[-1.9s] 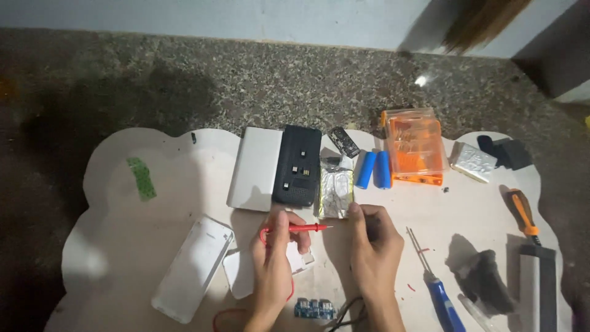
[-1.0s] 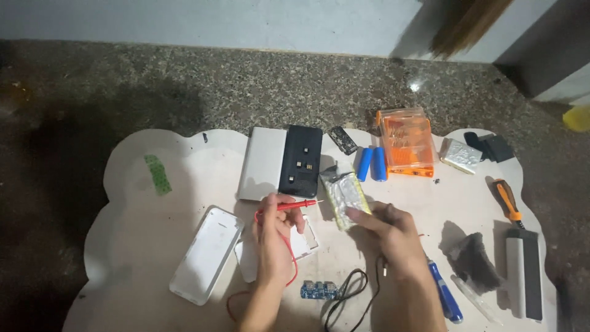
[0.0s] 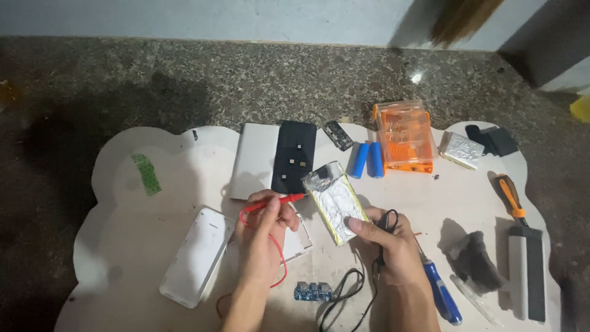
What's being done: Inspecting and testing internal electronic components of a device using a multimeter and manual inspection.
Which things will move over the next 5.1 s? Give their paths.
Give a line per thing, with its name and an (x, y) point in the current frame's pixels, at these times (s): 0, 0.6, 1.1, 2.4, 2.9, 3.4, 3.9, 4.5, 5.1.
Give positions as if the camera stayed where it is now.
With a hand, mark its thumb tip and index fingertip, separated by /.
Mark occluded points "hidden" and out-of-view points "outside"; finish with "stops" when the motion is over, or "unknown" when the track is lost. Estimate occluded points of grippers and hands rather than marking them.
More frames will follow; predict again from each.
red multimeter probe: (280, 200) (285, 209) (280, 203) (277, 209) (277, 212) (274, 209) (277, 209) (279, 213) (279, 213)
silver pouch battery with yellow edges: (336, 203) (329, 206) (331, 205) (328, 209) (327, 212) (325, 210) (326, 211) (327, 213) (331, 208)
left hand: (274, 201)/(278, 201) (293, 212)/(291, 201) (286, 205)/(285, 197) (284, 210)/(283, 202) (286, 212)/(284, 206) (284, 210)/(281, 204) (284, 209)/(284, 204) (287, 214)/(287, 208) (286, 214)/(287, 208)

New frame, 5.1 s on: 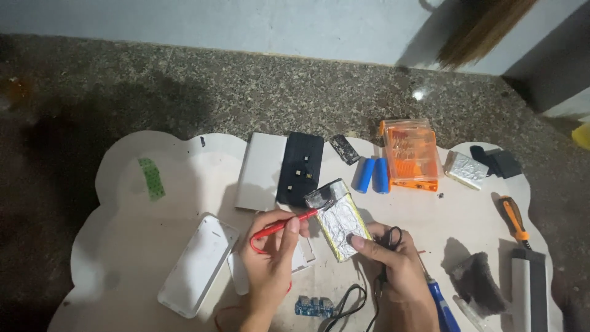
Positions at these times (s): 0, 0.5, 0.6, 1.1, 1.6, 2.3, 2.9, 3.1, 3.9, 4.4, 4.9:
red multimeter probe: (289, 222) (293, 221) (291, 221) (293, 225) (303, 236) (290, 236) (292, 239) (291, 237) (283, 232) (285, 236) (278, 232)
black multimeter probe: (384, 240) (381, 237) (381, 237) (380, 237) (375, 236) (379, 233) (376, 241) (368, 244) (372, 240) stops
silver pouch battery with yellow edges: (338, 219) (335, 219) (335, 219) (335, 220) (329, 217) (332, 217) (331, 232) stops
left hand: (296, 223)/(297, 217) (303, 226)/(298, 214) (299, 226)/(295, 213) (301, 227)/(300, 217) (312, 234)/(305, 216) (298, 227)/(298, 214) (310, 227)/(305, 213) (303, 223)/(298, 218) (294, 220)/(294, 213) (306, 224)/(297, 213) (292, 218)/(292, 211)
right hand: (353, 240)/(347, 231) (350, 239)/(346, 234) (350, 237)/(345, 233) (348, 238)/(344, 233) (342, 235)/(341, 235) (345, 231)/(347, 232) (341, 245)/(342, 245) (331, 248)/(341, 254) (337, 242)/(349, 246) (337, 244)/(344, 247) (339, 240)/(350, 247)

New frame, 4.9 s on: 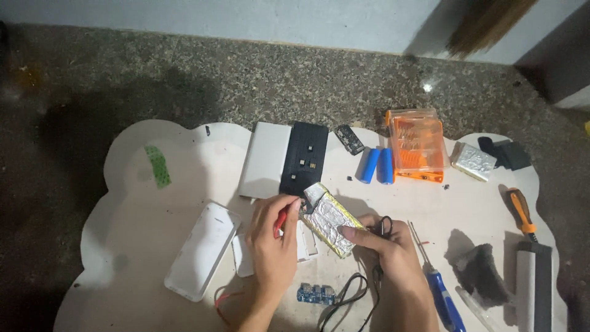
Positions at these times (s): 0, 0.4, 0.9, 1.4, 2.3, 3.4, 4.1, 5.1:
red multimeter probe: (281, 219) (271, 207) (293, 220) (305, 225) (302, 227) (309, 235) (310, 238) (291, 216)
black multimeter probe: (378, 229) (385, 225) (419, 227) (376, 237) (379, 244) (382, 236) (381, 234) (428, 231)
silver pouch battery with yellow edges: (331, 220) (338, 214) (362, 209) (364, 204) stops
left hand: (295, 206)/(296, 200) (285, 199)/(288, 192) (314, 214)/(318, 210) (328, 224)/(331, 218) (329, 224)/(333, 224) (338, 232)/(343, 223) (337, 227)/(343, 221) (305, 209)/(310, 199)
right hand: (342, 230)/(353, 237) (349, 226)/(353, 229) (389, 205)/(396, 209) (342, 228)/(340, 226) (341, 234)/(339, 228) (346, 228)/(347, 226) (340, 223)/(343, 226) (405, 212)/(403, 225)

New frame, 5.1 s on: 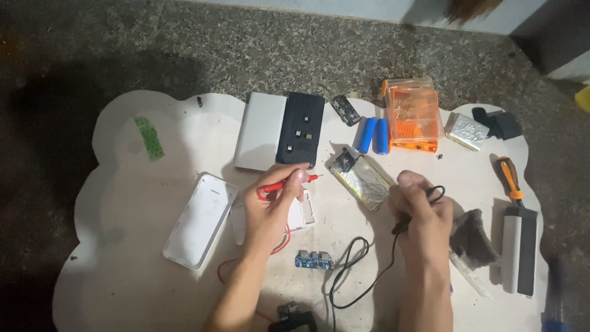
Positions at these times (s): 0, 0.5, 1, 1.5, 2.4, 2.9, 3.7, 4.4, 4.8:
red multimeter probe: (287, 184) (286, 182) (289, 182) (285, 196) (295, 255) (297, 257) (291, 256) (287, 260) (283, 266)
black multimeter probe: (421, 196) (413, 194) (436, 200) (407, 214) (358, 257) (345, 262) (364, 270) (354, 273) (341, 266)
left hand: (300, 176)/(305, 166) (297, 175)/(303, 166) (304, 182)/(302, 161) (271, 180)/(290, 180) (298, 249)/(302, 252) (294, 252)/(299, 251) (292, 252)/(297, 253) (289, 253)/(293, 262) (280, 257)/(288, 263)
right hand: (400, 177)/(398, 191) (392, 175)/(380, 179) (421, 189)/(400, 182) (443, 195)/(398, 203) (346, 247)/(339, 254) (337, 255)/(337, 259) (361, 261)/(351, 264) (351, 263)/(338, 271) (338, 257)/(334, 269)

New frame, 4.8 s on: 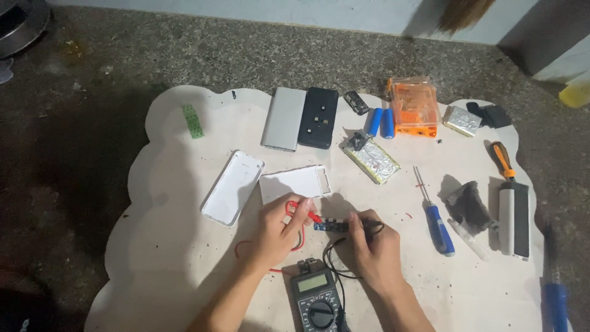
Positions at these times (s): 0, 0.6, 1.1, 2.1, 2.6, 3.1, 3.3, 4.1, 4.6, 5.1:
black multimeter probe: (356, 225) (362, 219) (363, 219) (362, 222) (367, 223) (355, 228) (361, 226) (370, 221) (365, 256) (362, 265)
left hand: (307, 203)/(312, 213) (312, 202)/(318, 212) (316, 204)/(320, 212) (311, 201)/(316, 208) (310, 212)/(313, 212) (314, 212)/(316, 216) (315, 215)/(317, 218) (306, 200)/(311, 204) (315, 205)/(317, 211) (315, 204)/(315, 213)
right hand: (353, 216)/(350, 230) (355, 208)/(351, 222) (352, 208)/(347, 222) (344, 218)/(346, 241) (353, 217)/(352, 242) (346, 223)/(344, 226) (347, 221)/(344, 233) (350, 222)/(352, 222) (350, 250)/(344, 244) (347, 254)/(347, 241)

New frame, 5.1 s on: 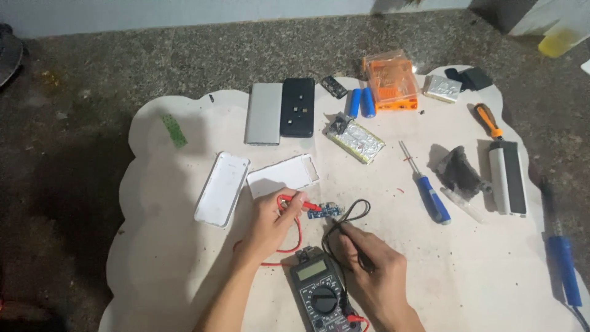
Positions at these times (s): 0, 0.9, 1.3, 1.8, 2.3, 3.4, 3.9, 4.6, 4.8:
black multimeter probe: (358, 250) (342, 248) (352, 232) (368, 224) (363, 222) (369, 223) (370, 223) (355, 225) (356, 230)
left hand: (302, 196)/(305, 205) (303, 194)/(307, 206) (302, 192)/(303, 206) (291, 188)/(299, 197) (294, 193)/(295, 203) (308, 196)/(307, 204) stops
right hand: (341, 241)/(340, 228) (334, 241)/(335, 223) (340, 234)/(340, 216) (350, 221)/(344, 213) (344, 218)/(338, 212) (349, 217)/(341, 209) (349, 217)/(342, 211) (344, 224)/(341, 212) (343, 227)/(343, 213)

